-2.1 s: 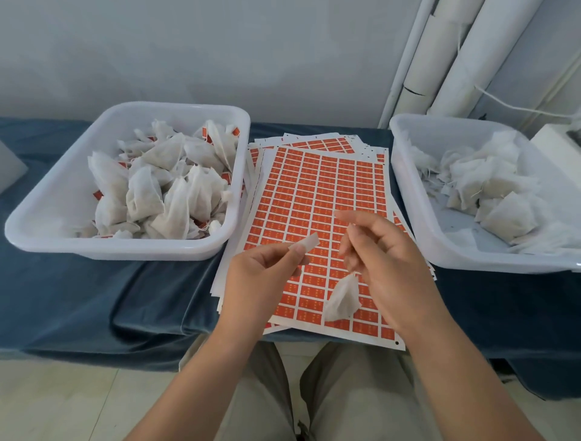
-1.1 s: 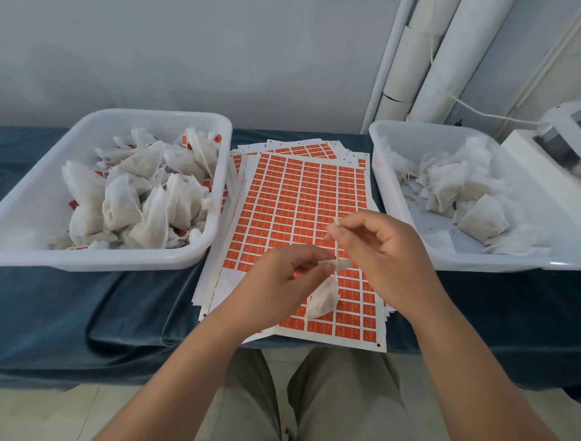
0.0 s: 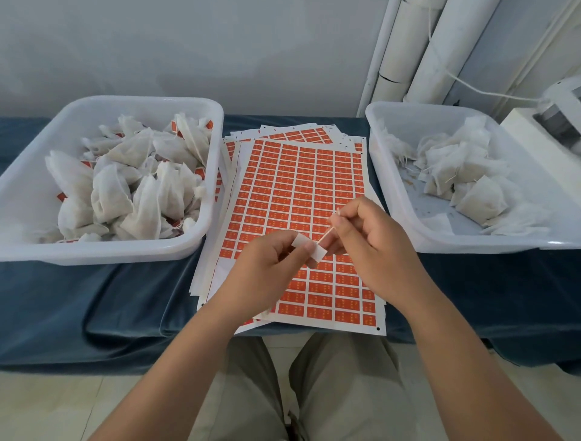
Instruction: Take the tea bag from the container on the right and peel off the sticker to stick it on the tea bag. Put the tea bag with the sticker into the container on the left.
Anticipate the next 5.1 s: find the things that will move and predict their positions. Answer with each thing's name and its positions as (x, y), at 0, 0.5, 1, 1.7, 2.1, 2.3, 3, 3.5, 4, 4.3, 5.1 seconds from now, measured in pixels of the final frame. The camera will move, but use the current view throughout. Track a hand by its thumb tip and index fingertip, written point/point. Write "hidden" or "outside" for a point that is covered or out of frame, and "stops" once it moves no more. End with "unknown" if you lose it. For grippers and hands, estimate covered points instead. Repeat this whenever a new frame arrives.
white tea bag: hidden (269, 304) (267, 315) (258, 325) (264, 323) (267, 317) (265, 314) (193, 211) (151, 145) (163, 148) (163, 148)
small orange sticker: (310, 247) (312, 247) (309, 258) (310, 269) (317, 275) (310, 259) (302, 255) (189, 121) (124, 131) hidden hidden
left hand: (312, 241)/(316, 260) (288, 218)/(316, 248) (306, 243)/(303, 265) (311, 250)/(314, 276) (323, 266)/(327, 270) (311, 251)/(316, 258) (301, 242)/(312, 252) (175, 117)/(193, 135) (115, 126)/(109, 120) (92, 113)/(64, 102) (258, 215)/(262, 216)
right hand: (332, 213)/(333, 222) (338, 214)/(337, 221) (328, 219)/(329, 227) (328, 222)/(326, 229) (326, 221)/(322, 228) (319, 222)/(321, 206) (306, 252)/(302, 272) (327, 243)/(308, 268) (336, 251)/(329, 275) (419, 179)/(412, 184) (440, 206)/(449, 210)

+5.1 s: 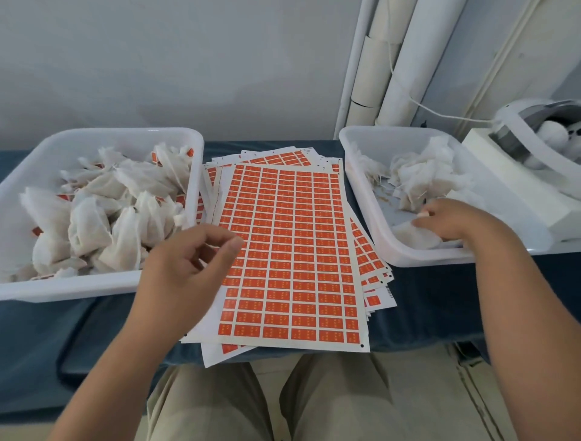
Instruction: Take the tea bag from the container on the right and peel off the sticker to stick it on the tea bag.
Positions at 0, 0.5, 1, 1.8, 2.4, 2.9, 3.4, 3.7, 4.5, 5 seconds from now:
white tea bag: (417, 235) (347, 282) (280, 290) (295, 302) (306, 311) (313, 313) (319, 314) (322, 315) hidden hidden
sheet of orange stickers: (284, 241) (284, 241) (284, 241) (284, 241) (281, 241) (288, 244) (292, 249) (297, 249) (288, 253) (283, 257)
left hand: (236, 243)/(240, 243) (328, 276)/(320, 235) (296, 271)/(289, 266) (280, 304)/(284, 336) (208, 280)/(199, 264) (226, 309)/(206, 293) (230, 311)/(213, 319) (228, 292)/(232, 286) (232, 291)/(238, 292) (228, 294)/(237, 295)
right hand: (414, 221)/(422, 224) (336, 257)/(336, 263) (307, 278)/(306, 290) (320, 275)/(314, 286) (311, 244)/(304, 250) (240, 277)/(236, 274) (252, 279)/(251, 279) (233, 292)/(239, 270) (235, 288)/(242, 285) (239, 287)/(245, 292)

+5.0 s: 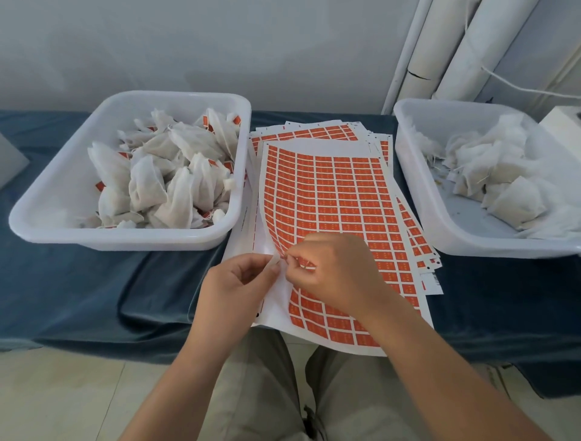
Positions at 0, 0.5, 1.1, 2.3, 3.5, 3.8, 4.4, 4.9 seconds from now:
white tea bag: hidden hidden (346, 293) (339, 270) (294, 301) (287, 299) (286, 305) (284, 309)
small orange sticker: (282, 259) (284, 259) (325, 235) (331, 241) (332, 244) (331, 249) (327, 258) (326, 259)
left hand: (275, 260)/(283, 262) (276, 261)/(281, 261) (304, 241)/(312, 253) (328, 235)/(337, 239) (336, 239)/(341, 247) (324, 242)/(334, 232) (321, 240)/(331, 232) (314, 232)/(323, 251)
right hand: (285, 254)/(290, 260) (285, 255)/(286, 254) (345, 226)/(341, 223) (340, 230)/(342, 200) (358, 223)/(355, 202) (355, 227)/(353, 209) (348, 231)/(342, 214) (348, 232)/(345, 216)

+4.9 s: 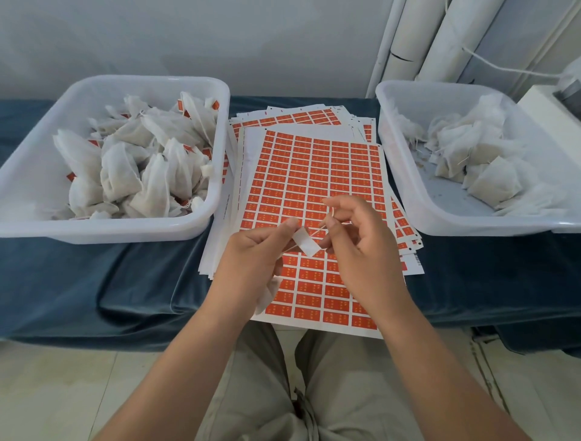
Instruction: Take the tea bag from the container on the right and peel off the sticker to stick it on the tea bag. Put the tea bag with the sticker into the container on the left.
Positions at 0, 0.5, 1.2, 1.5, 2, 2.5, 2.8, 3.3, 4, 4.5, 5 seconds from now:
white tea bag: (267, 295) (265, 295) (262, 303) (256, 292) (246, 274) (236, 255) (151, 123) stops
small orange sticker: (306, 242) (304, 244) (309, 258) (300, 245) (308, 243) (252, 180) (122, 44) hidden hidden hidden hidden
white tea bag: (455, 149) (455, 149) (455, 149) (455, 149) (455, 149) (455, 149) (455, 149) (455, 149) (460, 141) (444, 122) (333, 229)
left hand: (293, 216)/(303, 235) (292, 221)/(291, 216) (311, 240)/(318, 242) (295, 227)/(305, 235) (303, 231)/(310, 240) (237, 172)/(246, 186) (112, 47)/(133, 54) (70, 86)/(67, 87) (325, 196)/(325, 203) (328, 210)/(330, 221) (331, 204)/(337, 209)
right hand: (327, 214)/(324, 198) (323, 215)/(321, 199) (313, 211)/(310, 194) (305, 227)/(315, 214) (312, 238)/(313, 261) (314, 233)/(300, 239) (301, 247)/(298, 252) (428, 173)/(412, 176) (426, 161)/(432, 165) (464, 122)/(451, 120) (366, 219)/(342, 218)

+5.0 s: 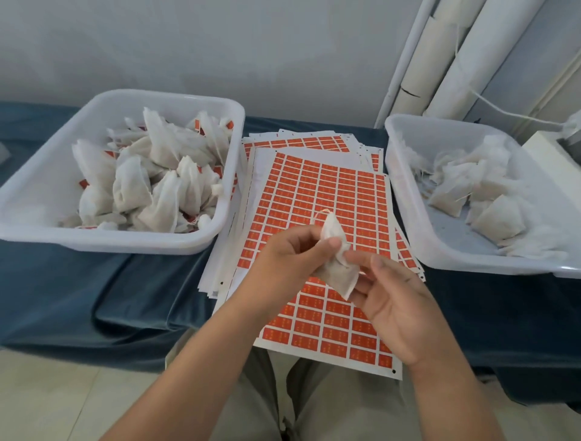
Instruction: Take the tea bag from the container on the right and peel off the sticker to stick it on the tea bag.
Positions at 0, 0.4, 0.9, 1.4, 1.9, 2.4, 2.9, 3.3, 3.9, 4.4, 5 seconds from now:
white tea bag: (337, 259) (327, 270) (327, 272) (306, 304) (305, 344) (342, 306) (299, 301) (305, 309) (314, 323) (309, 316) (306, 317)
left hand: (337, 234)/(342, 240) (339, 271)/(331, 275) (335, 268)/(344, 266) (330, 269)/(337, 285) (327, 290)/(325, 319) (253, 251)/(247, 240) (233, 243)/(230, 234) (254, 267)/(253, 262) (255, 273)/(259, 263) (251, 272)/(255, 263) (248, 264)/(254, 268)
right hand: (371, 252)/(346, 248) (322, 258)/(321, 256) (343, 253)/(330, 258) (345, 255)/(335, 271) (375, 260)/(363, 254) (382, 231)/(380, 252) (301, 241)/(288, 245) (267, 250)/(271, 247) (256, 270)/(258, 260) (259, 258)/(268, 240) (267, 254)/(262, 264)

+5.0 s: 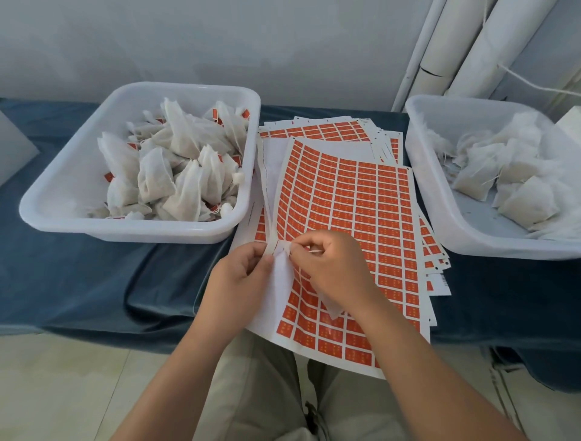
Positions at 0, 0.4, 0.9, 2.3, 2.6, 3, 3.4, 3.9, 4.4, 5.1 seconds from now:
white tea bag: (330, 303) (330, 304) (347, 300) (333, 292) (339, 298) (333, 304) (334, 307) (334, 313) (320, 295) (324, 306)
small orange sticker: (284, 246) (282, 248) (331, 235) (347, 258) (350, 261) (345, 263) (340, 263) (356, 282) (337, 262) (336, 266)
left hand: (271, 252)/(277, 255) (273, 250)/(276, 251) (258, 246)/(249, 233) (334, 247)/(345, 257) (338, 252)/(350, 261) (341, 257)/(348, 264) (324, 246)/(344, 261) (349, 265)/(357, 273) (329, 248)/(337, 255) (331, 251)/(341, 267)
right hand: (290, 240)/(286, 250) (285, 240)/(285, 250) (347, 223)/(343, 223) (351, 233)/(339, 199) (352, 230)/(344, 202) (358, 228)/(351, 206) (354, 231)/(347, 211) (346, 234)/(338, 214) (341, 243)/(343, 243) (339, 257)/(333, 274)

